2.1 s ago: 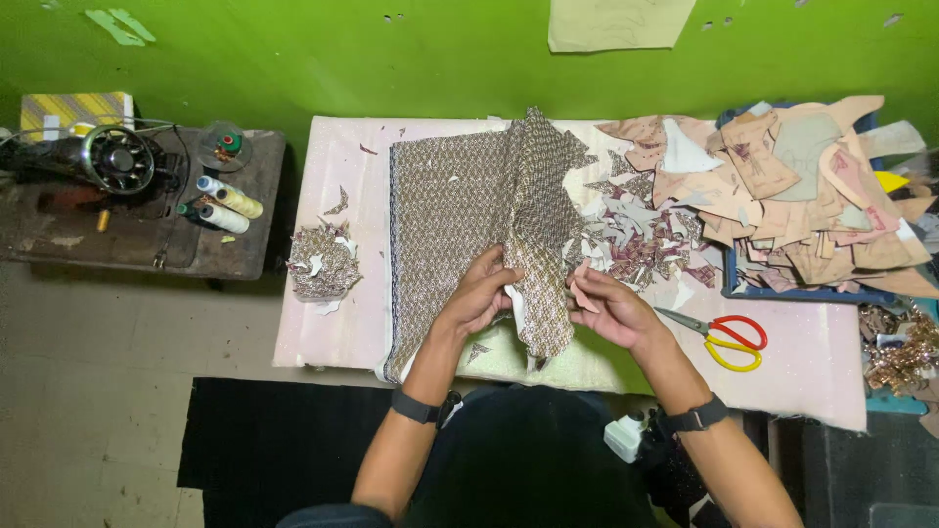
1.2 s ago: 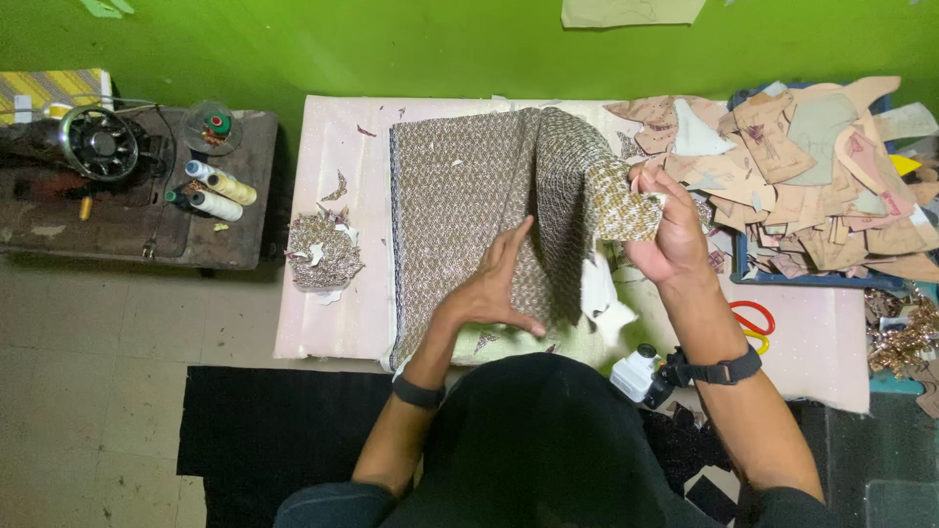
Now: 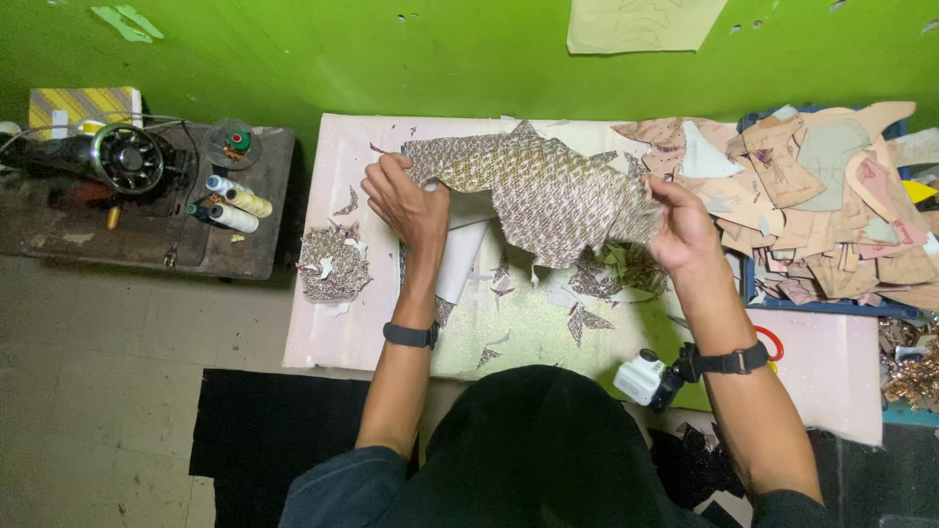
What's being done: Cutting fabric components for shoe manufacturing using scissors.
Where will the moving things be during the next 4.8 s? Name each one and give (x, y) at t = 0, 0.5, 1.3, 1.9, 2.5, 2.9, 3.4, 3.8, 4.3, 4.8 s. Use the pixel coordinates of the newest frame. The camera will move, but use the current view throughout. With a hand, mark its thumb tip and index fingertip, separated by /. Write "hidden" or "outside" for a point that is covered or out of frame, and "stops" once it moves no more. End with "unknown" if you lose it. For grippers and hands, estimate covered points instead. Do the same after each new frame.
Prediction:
brown and gold patterned fabric sheet: (521, 191) (517, 171) (487, 200) (488, 221) (494, 223) (499, 215) (502, 214) (504, 213) (522, 214) (567, 205)
small pink paper template: hidden hidden (615, 166) (684, 229) (589, 274) (570, 278) (564, 279) (563, 278) (568, 277) (587, 272)
left hand: (427, 187)/(412, 162) (442, 130)/(458, 184) (500, 189)/(530, 195) (526, 247)/(535, 236) (552, 275)/(542, 272) (554, 278)/(551, 272) (552, 293)/(542, 274) (562, 282)/(547, 268) (566, 281)/(563, 256) (586, 278)/(574, 267)
right hand: (655, 179)/(642, 179) (643, 130)/(634, 116) (629, 148)/(621, 141) (670, 243)/(665, 248) (590, 288)/(588, 285) (586, 283)/(580, 270) (581, 282)/(577, 271) (580, 284)/(578, 272) (644, 287)/(649, 276) (740, 343)/(744, 334)

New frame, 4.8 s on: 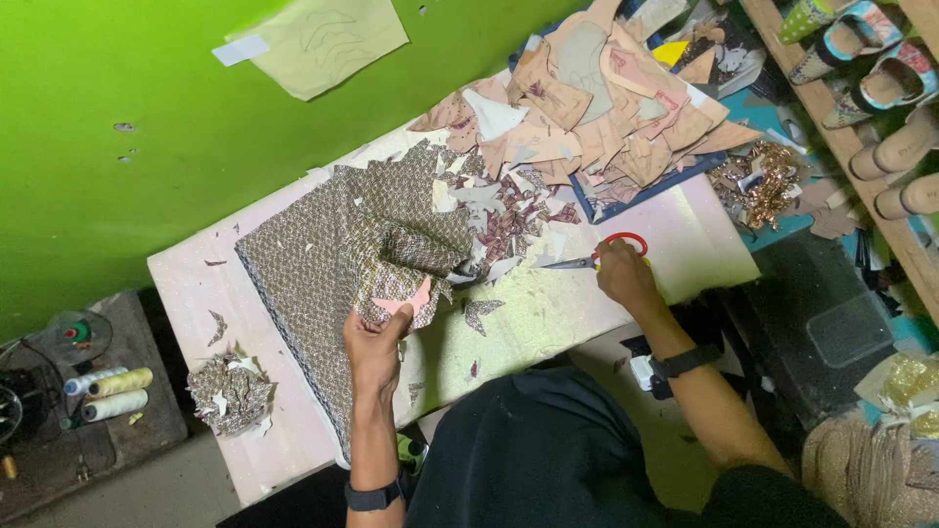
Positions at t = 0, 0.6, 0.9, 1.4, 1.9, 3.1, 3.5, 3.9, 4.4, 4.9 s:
brown and gold patterned fabric sheet: (349, 257) (362, 238) (361, 239) (348, 252) (285, 301) (285, 309) (281, 308) (284, 305) (280, 310) (277, 312)
small pink paper template: (406, 302) (406, 295) (404, 295) (404, 293) (353, 325) (369, 350) (370, 351) (374, 349) (358, 329) (344, 314)
scissors with red and yellow handles: (596, 261) (592, 255) (592, 265) (562, 231) (456, 350) (390, 306) (394, 308) (391, 307) (431, 322) (428, 364)
left hand: (408, 309)/(393, 304) (409, 301)/(390, 295) (408, 303)/(388, 292) (403, 300)/(390, 293) (349, 331)/(329, 311) (340, 335)/(362, 333) (330, 336)/(354, 327) (367, 343)/(373, 341) (345, 329)/(349, 322) (331, 313)/(328, 329)
right hand: (604, 262)/(604, 253) (619, 256)/(613, 241) (610, 281)/(614, 261) (562, 254)/(569, 260) (465, 369)/(482, 373) (376, 341)/(395, 316) (382, 342)/(397, 318) (388, 337)/(400, 312) (425, 355)/(441, 339) (429, 379)/(437, 393)

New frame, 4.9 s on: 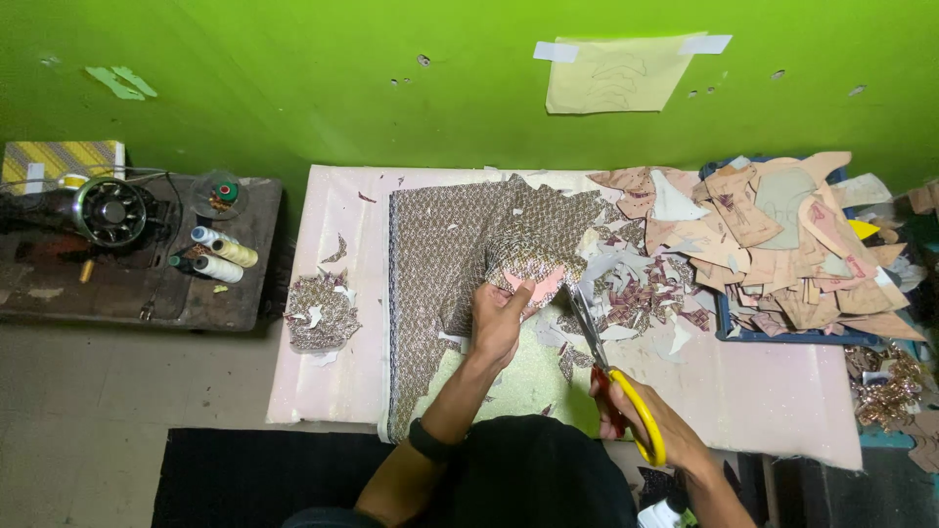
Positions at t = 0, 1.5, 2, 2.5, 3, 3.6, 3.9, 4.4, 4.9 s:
small pink paper template: (538, 289) (545, 293) (569, 310) (556, 311) (555, 309) (548, 289) stops
scissors with red and yellow handles: (606, 370) (633, 344) (628, 293) (623, 289) (622, 292) (604, 365) (591, 341) (581, 337) (583, 338)
left hand: (528, 282)/(516, 294) (536, 287)/(526, 297) (566, 305)/(567, 295) (573, 319)/(568, 293) (568, 312)/(566, 297) (559, 293)/(560, 283) (561, 295)/(557, 275) stops
right hand: (620, 381)/(592, 399) (591, 368)/(605, 356) (590, 300)/(615, 301) (588, 299)/(608, 302) (594, 300)/(613, 301) (599, 375)/(603, 398) (586, 350)/(580, 362) (575, 344)/(572, 361) (578, 343)/(571, 363)

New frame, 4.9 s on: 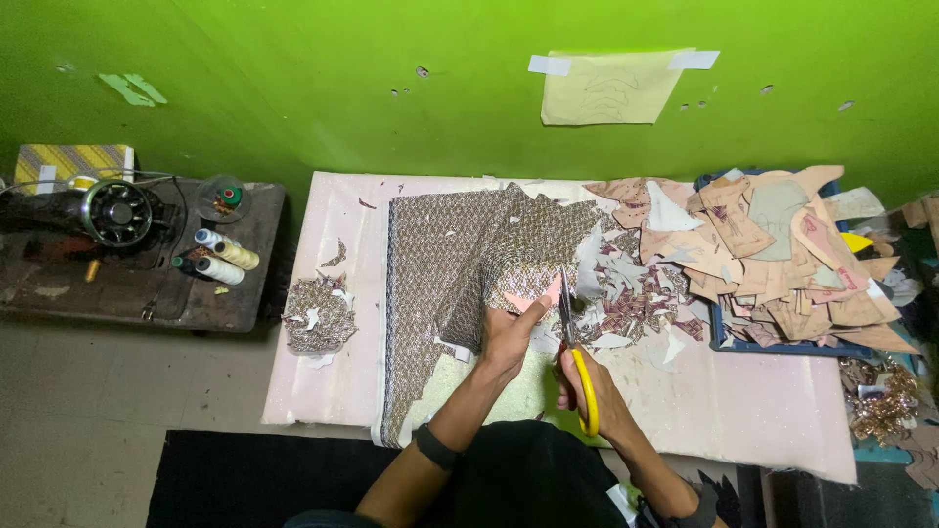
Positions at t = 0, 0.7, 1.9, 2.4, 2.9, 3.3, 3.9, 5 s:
small pink paper template: (534, 298) (538, 302) (544, 306) (540, 304) (533, 312) (525, 335) (519, 354) (525, 371)
scissors with red and yellow handles: (571, 346) (569, 343) (577, 345) (583, 351) (600, 364) (617, 386) (620, 393) (627, 397)
left hand: (546, 301)/(544, 284) (552, 303)/(548, 284) (557, 308)/(554, 289) (551, 308)/(548, 284) (541, 319)/(542, 301) (527, 349)/(529, 309) (518, 370)/(536, 320) (522, 391)/(536, 361)
right hand: (565, 352)/(559, 371) (571, 348)/(555, 372) (575, 349)/(561, 378) (584, 352)/(576, 389) (609, 366)/(605, 402) (622, 392)/(630, 415) (626, 412)/(649, 416) (635, 438)/(656, 407)

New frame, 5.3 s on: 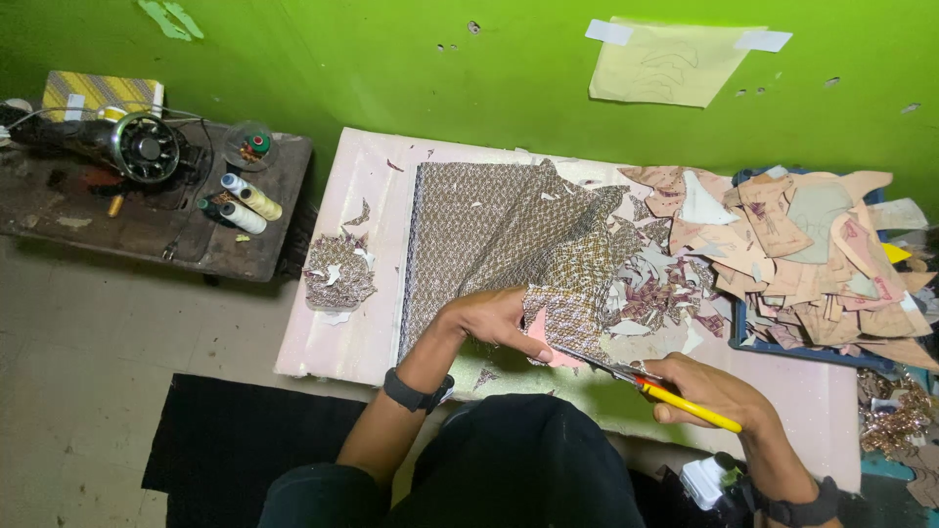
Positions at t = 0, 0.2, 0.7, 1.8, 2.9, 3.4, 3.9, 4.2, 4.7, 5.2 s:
small pink paper template: (546, 343) (546, 343) (546, 344) (559, 344) (583, 338) (588, 333) (592, 333) (592, 333) (590, 338) (550, 347)
scissors with red and yellow handles: (638, 381) (640, 380) (637, 381) (630, 378) (622, 371) (615, 369) (611, 367) (610, 365) (613, 364) (649, 390)
left hand: (544, 362)/(562, 326) (543, 360)/(563, 326) (545, 362)/(563, 326) (557, 363)/(575, 326) (581, 354)/(592, 306) (593, 351)/(598, 303) (596, 352)/(599, 307) (596, 351)/(600, 309) (591, 357)/(597, 304) (549, 368)/(573, 314)
right hand: (655, 418)/(654, 393) (643, 411)/(654, 389) (653, 425)/(645, 380) (639, 417)/(634, 384) (638, 408)/(614, 368) (626, 395)/(608, 386) (628, 396)/(615, 392) (622, 394)/(614, 391) (630, 388)/(614, 390) (668, 413)/(668, 410)

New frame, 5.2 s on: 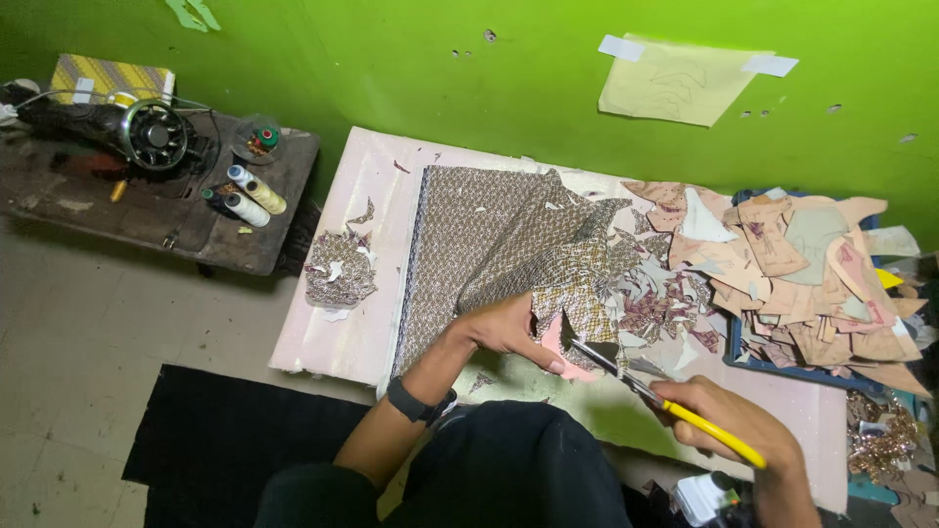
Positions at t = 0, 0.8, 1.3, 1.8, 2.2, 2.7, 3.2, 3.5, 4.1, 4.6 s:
brown and gold patterned fabric sheet: (511, 252) (502, 239) (500, 235) (500, 235) (491, 231) (500, 239) (504, 238) (511, 242) stops
small pink paper template: (558, 351) (548, 354) (543, 355) (549, 342) (550, 324) (527, 344) (517, 355) (517, 360) stops
scissors with red and yellow handles: (653, 397) (660, 344) (640, 323) (632, 306) (626, 303) (617, 318) (614, 332) (615, 336) (610, 341) (602, 343)
left hand: (557, 371)/(581, 319) (540, 372)/(551, 352) (532, 372)/(555, 347) (539, 357)/(552, 335) (549, 332)/(551, 299) (525, 355)/(520, 281) (516, 376)/(534, 306) (513, 374)/(543, 309) (514, 377)/(554, 315) (516, 374)/(554, 317)
right hand: (672, 420)/(671, 419) (673, 376)/(677, 355) (669, 360)/(682, 329) (657, 347)/(666, 313) (646, 328)/(654, 314) (642, 346)/(649, 325) (643, 369)/(648, 339) (650, 366)/(649, 334) (647, 380)/(637, 349) (648, 381)/(619, 352)

